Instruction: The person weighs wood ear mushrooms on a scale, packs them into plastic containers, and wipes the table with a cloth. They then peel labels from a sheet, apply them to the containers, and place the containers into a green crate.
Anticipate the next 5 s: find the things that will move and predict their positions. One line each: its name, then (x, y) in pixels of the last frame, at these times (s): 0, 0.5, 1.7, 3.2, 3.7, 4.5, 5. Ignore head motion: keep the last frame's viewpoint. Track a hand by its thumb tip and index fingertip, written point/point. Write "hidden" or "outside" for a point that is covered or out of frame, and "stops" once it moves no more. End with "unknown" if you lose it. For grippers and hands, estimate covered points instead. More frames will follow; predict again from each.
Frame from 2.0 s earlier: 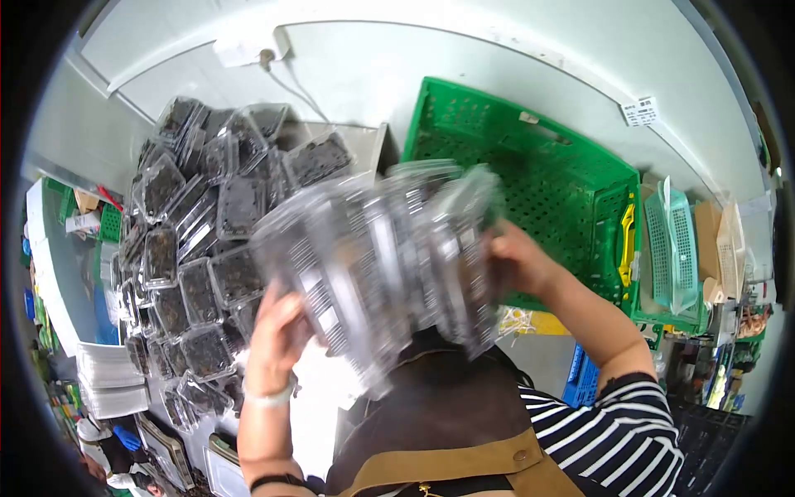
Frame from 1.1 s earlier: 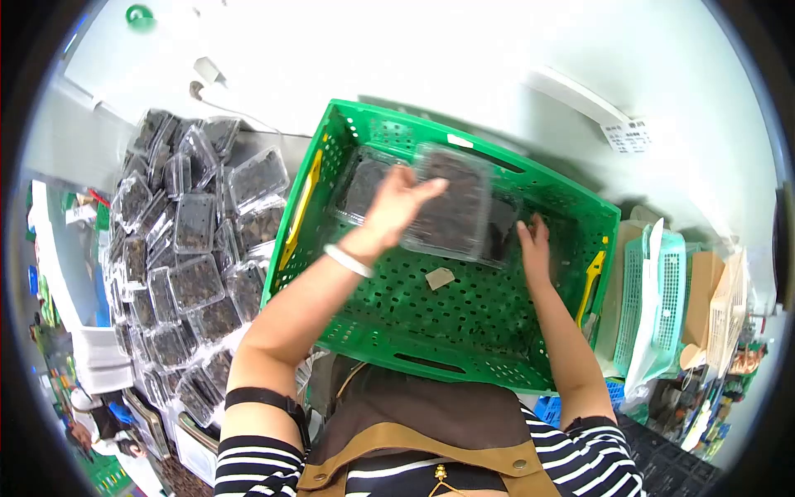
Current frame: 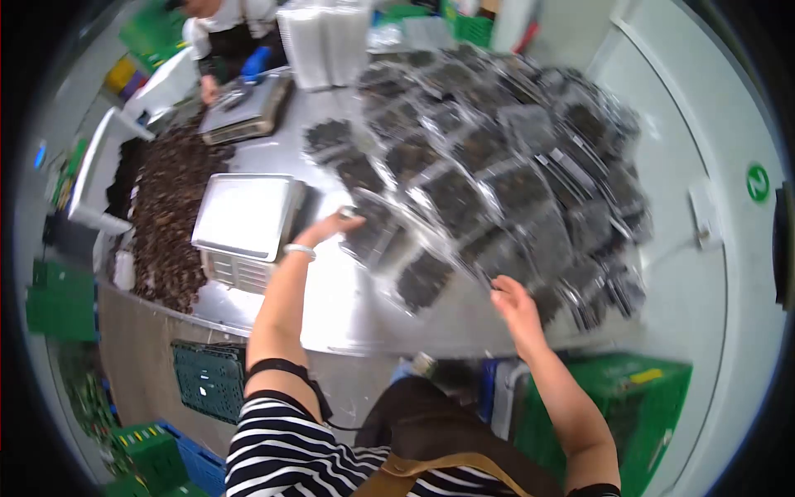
clear plastic box of mushrooms: (375, 232) (365, 242) (361, 292) (596, 399) stops
clear plastic box of mushrooms: (356, 174) (356, 174) (369, 271) (588, 447) stops
clear plastic box of mushrooms: (422, 281) (422, 281) (435, 328) (584, 483) stops
clear plastic box of mushrooms: (497, 258) (451, 220) (441, 295) outside outside stops
strip of label stickers: hidden hidden hidden hidden (436, 367) (593, 485) (620, 470)
left hand: (361, 222)/(350, 215) (362, 241)/(355, 224) (348, 287)/(352, 287) (618, 425)/(618, 418) (434, 367)/(435, 356) (592, 481)/(592, 477) (617, 470)/(618, 466)
right hand: (494, 298)/(501, 280) (462, 232)/(469, 225) (458, 319)/(477, 295) outside (577, 472)/(590, 466) (596, 491)/(608, 489) (619, 477)/(624, 477)

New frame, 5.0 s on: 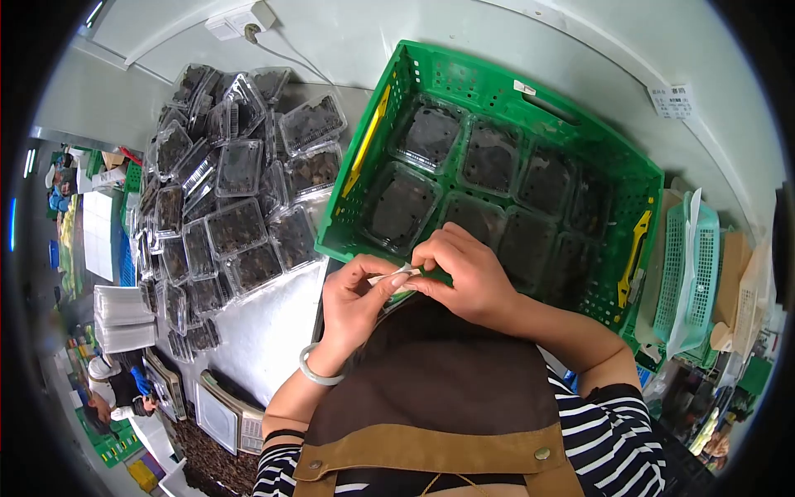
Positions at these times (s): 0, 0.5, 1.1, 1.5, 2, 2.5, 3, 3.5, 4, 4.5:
strip of label stickers: (395, 278) (386, 249) (373, 217) (351, 235) (359, 241) (417, 266) (416, 249) (462, 255) (456, 262) (474, 269)
green and white label: hidden hidden (422, 169) (432, 130) stops
green and white label: hidden hidden hidden hidden hidden hidden hidden (517, 206) (549, 178) (549, 178)
left hand: (401, 278)/(396, 272) (367, 261)/(385, 234) (343, 217)/(334, 219) (341, 221)/(322, 207) (324, 213)/(299, 164) (402, 258)/(396, 257) (409, 223)/(407, 221) (440, 231)/(406, 240) (461, 250)/(472, 226) (470, 249)/(484, 243)
right hand: (413, 281)/(426, 269) (405, 243)/(412, 237) (443, 157)/(447, 157) (444, 122)/(460, 104) (372, 269)/(354, 255) (426, 268)/(435, 256) (495, 151)/(514, 134) (538, 191)/(538, 189) (506, 222)/(508, 203) (528, 240)/(527, 222)

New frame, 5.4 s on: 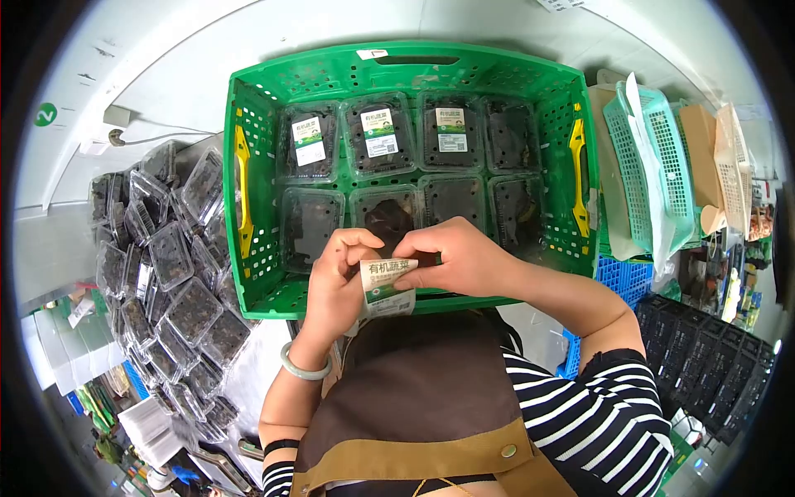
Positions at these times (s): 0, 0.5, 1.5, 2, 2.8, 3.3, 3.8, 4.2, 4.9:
strip of label stickers: (388, 287) (394, 267) (276, 355) (282, 352) (324, 344) (335, 332) (373, 324) (336, 336) (332, 368)
green and white label: hidden hidden hidden hidden hidden hidden (396, 311) (521, 213) (502, 220)
left hand: (377, 267)/(373, 239) (350, 249)/(319, 273) (261, 348)/(253, 369) (277, 344)/(268, 356) (318, 335)/(318, 329) (320, 329)/(311, 327) (343, 318)/(331, 332) (324, 327)/(295, 297) (325, 369)/(318, 360)
right hand: (405, 287)/(401, 265) (526, 112)/(534, 97) (301, 227)/(310, 222) (297, 340)/(296, 327) (344, 346)/(340, 330) (459, 222)/(466, 200) (412, 323)/(415, 300) (526, 215)/(532, 188) (352, 371)/(322, 355)

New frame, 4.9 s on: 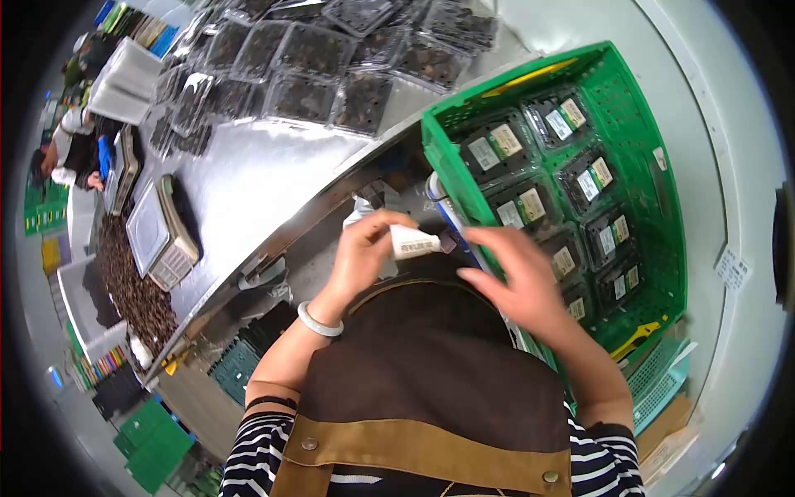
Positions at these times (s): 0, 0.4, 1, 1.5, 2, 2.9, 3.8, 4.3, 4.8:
strip of label stickers: (414, 242) (356, 232) (343, 188) (343, 188) hidden hidden hidden hidden hidden
blue cloth: hidden hidden hidden hidden (354, 296) (263, 362) (225, 345) (227, 356) (258, 361)
left hand: (400, 235)/(411, 222) (346, 229)/(346, 234) (307, 245)/(308, 244) (345, 283)/(347, 283) (347, 279)/(355, 274) (243, 364)/(250, 363) (224, 408)/(227, 407) (232, 387)/(235, 387) (239, 322)/(241, 321)
right hand: (471, 274)/(476, 233) (360, 216)/(362, 214) (387, 177)/(401, 169) (404, 167)/(408, 164) (342, 298)/(343, 279) (256, 356)/(261, 352) (217, 342)/(223, 342) (222, 356)/(226, 349) (249, 357)/(260, 357)

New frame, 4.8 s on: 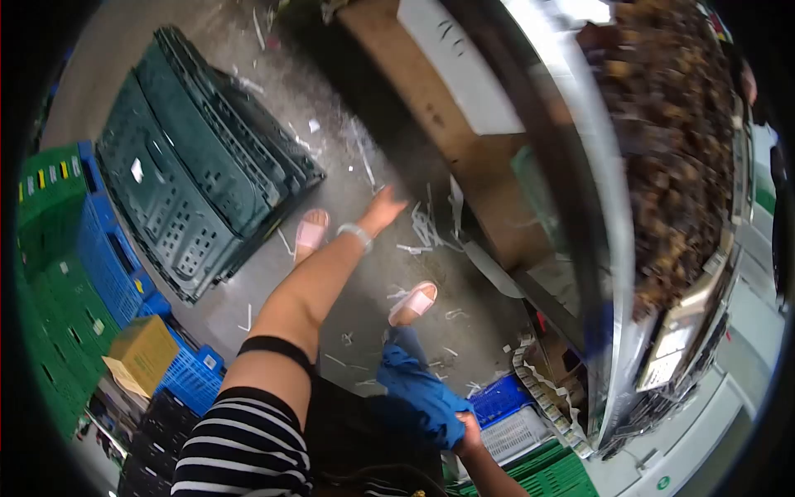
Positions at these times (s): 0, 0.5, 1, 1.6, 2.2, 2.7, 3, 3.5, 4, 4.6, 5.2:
blue cloth: (429, 404) (453, 342) (418, 221) (385, 166) (387, 175) (401, 170) (411, 186) (426, 181) (432, 200) (434, 250) hidden
white bucket: hidden (422, 108) (425, 132) (397, 179) (388, 175) stops
left hand: (405, 203)/(391, 185) (451, 114)/(432, 111) (406, 154)/(390, 144) (368, 211)/(354, 198) (386, 175)/(399, 177) (379, 158)/(398, 170) (399, 166)/(410, 183) (400, 169)/(410, 177) (383, 183)/(407, 195) (380, 189)/(417, 223) outside/(662, 397)
right hand: (455, 414)/(436, 403) (469, 366)/(460, 357) (445, 255)/(451, 243) (386, 194)/(388, 185) (397, 181)/(403, 172) (370, 203)/(383, 183) (383, 209)/(397, 183) (409, 177)/(420, 181) (386, 209)/(395, 204) (386, 241)/(409, 231) (597, 423)/(581, 358)

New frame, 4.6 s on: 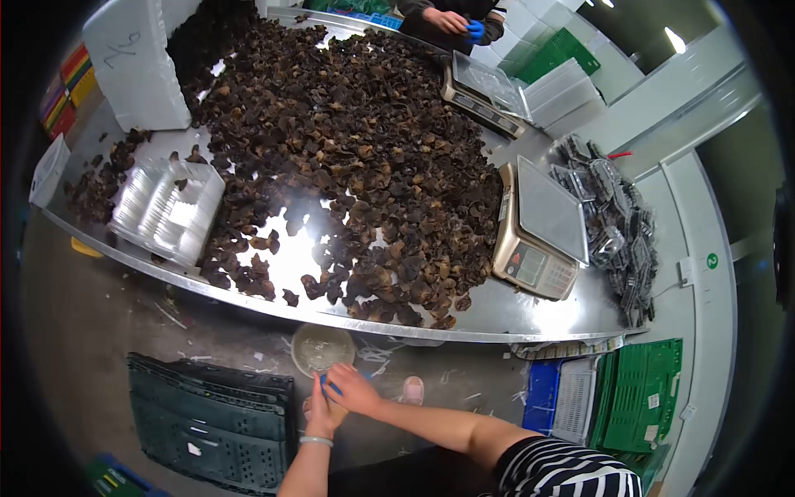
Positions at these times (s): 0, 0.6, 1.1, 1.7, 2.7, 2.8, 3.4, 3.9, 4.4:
blue cloth: (328, 384) (491, 384) (556, 369) (552, 372) (495, 339) (497, 333) (636, 344) (646, 327) (661, 346)
left hand: (313, 373)/(338, 371) (467, 407)/(430, 358) (436, 393)/(431, 380) (410, 337)/(406, 333) (277, 120)/(274, 123) (199, 114)/(195, 112) (569, 340)/(560, 321) (636, 300)/(626, 287) (628, 420)/(628, 413)
right hand: (327, 389)/(330, 380) (437, 381)/(419, 364) (537, 351)/(519, 357) (538, 357)/(519, 356) (501, 337)/(481, 334) (507, 333)/(484, 329) (576, 351)/(587, 331) (560, 483)/(556, 479) (567, 481)/(554, 479)

